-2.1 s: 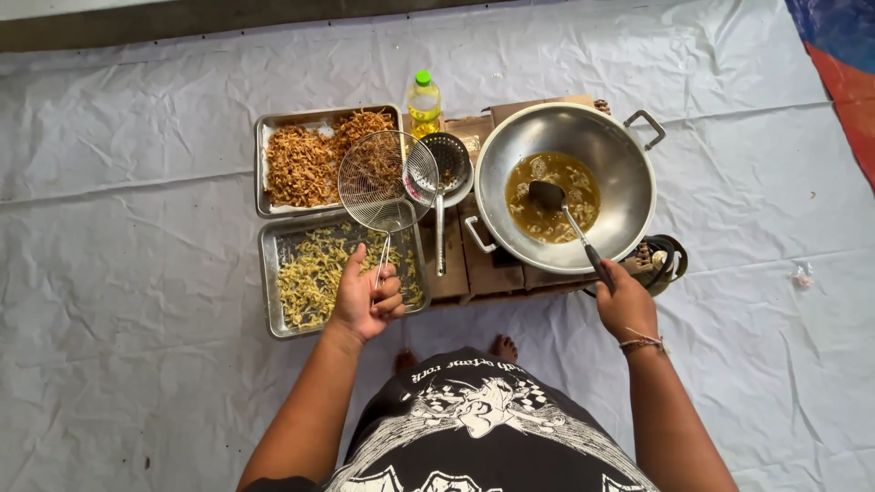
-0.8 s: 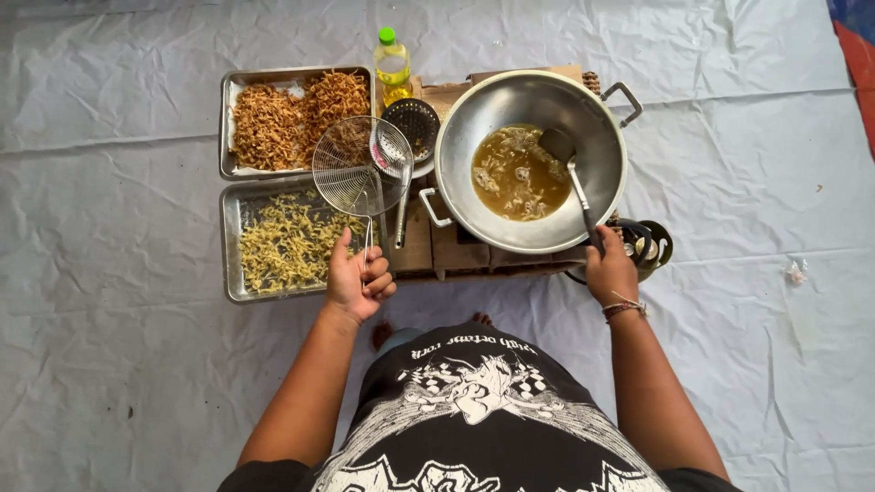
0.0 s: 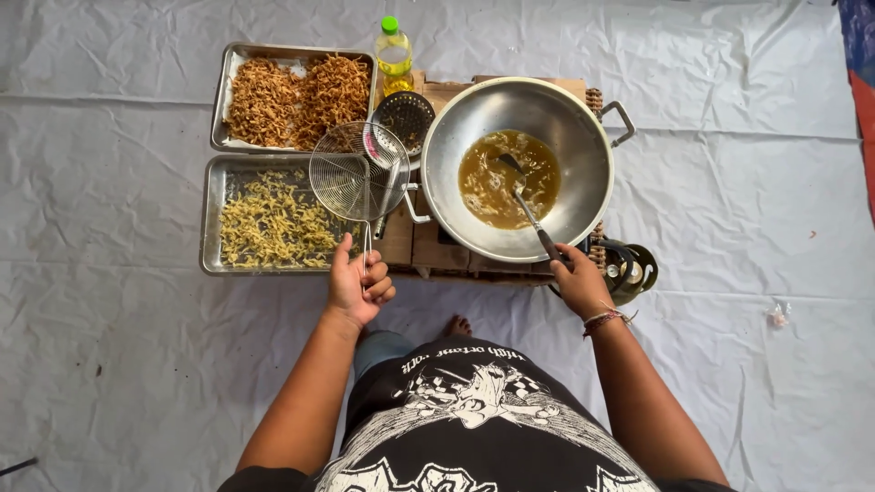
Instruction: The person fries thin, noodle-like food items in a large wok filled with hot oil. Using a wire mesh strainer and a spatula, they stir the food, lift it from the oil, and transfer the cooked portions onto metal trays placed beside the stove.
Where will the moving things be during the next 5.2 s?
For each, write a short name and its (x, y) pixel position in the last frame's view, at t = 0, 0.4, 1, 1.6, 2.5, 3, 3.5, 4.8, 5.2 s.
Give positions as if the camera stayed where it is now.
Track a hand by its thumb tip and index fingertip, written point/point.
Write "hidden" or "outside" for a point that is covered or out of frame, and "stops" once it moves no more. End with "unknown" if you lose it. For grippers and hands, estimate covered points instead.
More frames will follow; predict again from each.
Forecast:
wire mesh strainer: (361, 193) (354, 183) (293, 161) (191, 124) (179, 151) (258, 152) (308, 150) (317, 162) (313, 165)
black-handled spatula: (530, 213) (525, 222) (516, 218) (520, 218) (546, 198) (572, 179) (560, 195) (509, 217) (521, 222)
left hand: (345, 234)/(369, 261) (347, 229)/(369, 256) (331, 216)/(350, 243) (293, 200)/(312, 229) (274, 213)/(291, 242) (302, 223)/(319, 249) (318, 219)/(336, 245) stops
right hand: (553, 261)/(556, 245) (547, 273)/(553, 253) (540, 283)/(547, 256) (537, 283)/(547, 258) (555, 259)/(565, 237) (580, 245)/(592, 222) (577, 256)/(585, 237) (546, 276)/(547, 260) (565, 288)/(565, 261)

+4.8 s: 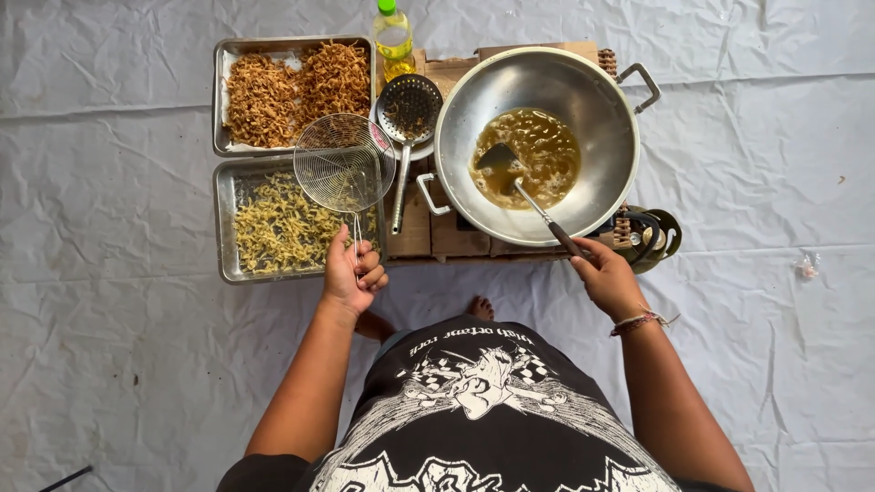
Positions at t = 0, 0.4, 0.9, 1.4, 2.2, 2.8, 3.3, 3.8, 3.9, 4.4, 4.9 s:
wire mesh strainer: (347, 186) (344, 189) (350, 176) (378, 135) (378, 115) (378, 115) (378, 115) (378, 115) (378, 115) (378, 115) (374, 104)
black-handled spatula: (530, 201) (545, 206) (559, 204) (562, 201) (558, 203) (558, 204) stops
left hand: (342, 224)/(362, 249) (341, 225)/(361, 250) (344, 214)/(362, 240) (382, 183)/(381, 198) (371, 186)/(368, 198) (415, 168)/(467, 149) (411, 156)/(476, 145) (396, 155)/(479, 158) (403, 148)/(491, 159) (382, 207)/(378, 210) (391, 185)/(391, 191)
right hand: (574, 259)/(573, 242) (598, 272)/(595, 243) (600, 268)/(601, 243) (595, 267)/(599, 244) (585, 273)/(591, 250) (590, 272)/(595, 249) (586, 270)/(593, 247) (587, 272)/(596, 249) (587, 276)/(591, 252) (586, 278)/(592, 257) (583, 282)/(590, 262)

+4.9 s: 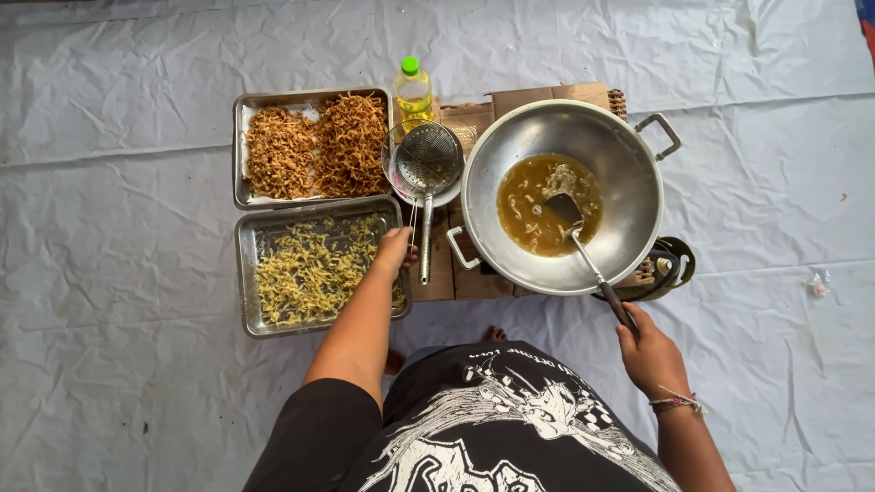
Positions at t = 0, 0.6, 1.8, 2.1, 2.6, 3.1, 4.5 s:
wire mesh strainer: (420, 174) (418, 183) (390, 275) (399, 299) (415, 313) (434, 314) (372, 308)
black-handled spatula: (585, 254) (591, 245) (577, 234) (565, 241) (559, 258) (593, 247) (578, 258)
left hand: (412, 228)/(412, 232) (405, 223)/(412, 227) (369, 290)/(377, 298) (374, 305)/(383, 312) (382, 311)/(390, 318) (386, 313)/(396, 320) (379, 307)/(387, 316)
right hand: (620, 328)/(624, 306) (627, 319)/(631, 291) (599, 290)/(602, 271) (596, 295)/(597, 278) (606, 316)/(601, 298) (634, 320)/(633, 293) (606, 314)/(609, 294)

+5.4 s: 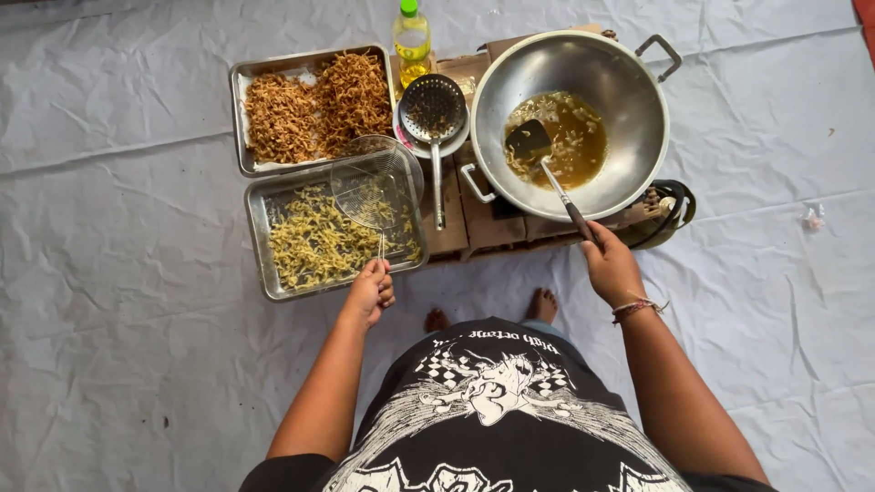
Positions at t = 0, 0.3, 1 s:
wire mesh strainer: (377, 201) (379, 203) (406, 170)
black-handled spatula: (554, 182) (606, 150) (597, 165)
left hand: (381, 258)/(388, 267) (390, 260)/(399, 267) (448, 243)/(446, 248)
right hand: (586, 242)/(588, 221) (634, 226)/(637, 196) (620, 217)/(625, 193)

